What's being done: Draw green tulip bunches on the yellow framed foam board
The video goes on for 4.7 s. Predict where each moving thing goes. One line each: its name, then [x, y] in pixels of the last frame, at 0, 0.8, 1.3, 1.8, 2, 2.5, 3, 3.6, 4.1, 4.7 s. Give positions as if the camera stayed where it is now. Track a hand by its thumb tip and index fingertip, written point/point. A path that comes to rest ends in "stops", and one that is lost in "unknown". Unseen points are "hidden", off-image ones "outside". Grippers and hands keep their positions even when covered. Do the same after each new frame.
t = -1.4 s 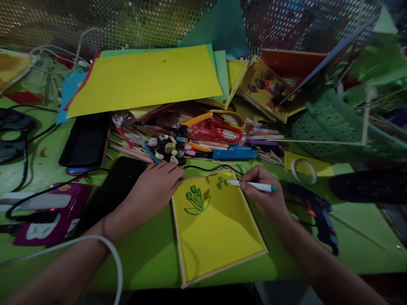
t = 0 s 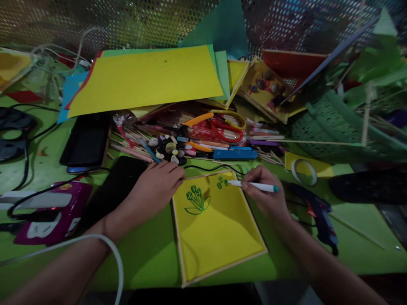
white marker with green end: [254, 186] [251, 185] [250, 186] [251, 186] [261, 183] [277, 190] [267, 188] [256, 189] [254, 191] [249, 193]
right hand: [241, 182]/[247, 184] [238, 183]/[245, 185] [238, 185]/[245, 186] [239, 184]/[246, 185] [249, 179]/[256, 180] [264, 183]/[269, 180] [254, 190]/[258, 182] [245, 190]/[247, 183] [239, 192]/[240, 188] [234, 192]/[239, 192]

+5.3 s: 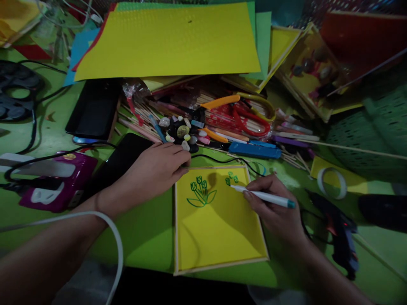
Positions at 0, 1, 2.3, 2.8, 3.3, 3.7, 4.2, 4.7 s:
white marker with green end: [262, 195] [263, 196] [266, 195] [262, 194] [261, 195] [262, 197] [265, 198] [269, 201]
right hand: [245, 191]/[249, 192] [246, 191]/[251, 194] [248, 190]/[253, 192] [245, 190]/[249, 192] [244, 190]/[248, 192] [245, 192]/[249, 195] [247, 195]/[252, 198] [249, 197]/[254, 202]

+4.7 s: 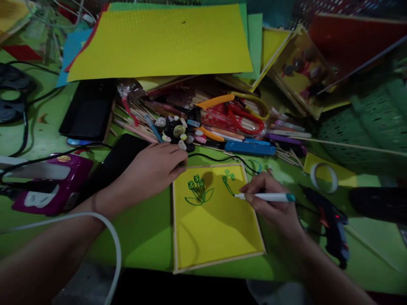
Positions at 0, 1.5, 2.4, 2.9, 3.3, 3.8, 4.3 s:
white marker with green end: [264, 197] [261, 185] [259, 185] [260, 186] [263, 190] [266, 194] [267, 189]
right hand: [246, 194]/[250, 198] [245, 183]/[251, 183] [245, 183]/[250, 184] [244, 184]/[252, 185] [247, 187]/[252, 190] [248, 191]/[259, 196] [250, 185]/[256, 187]

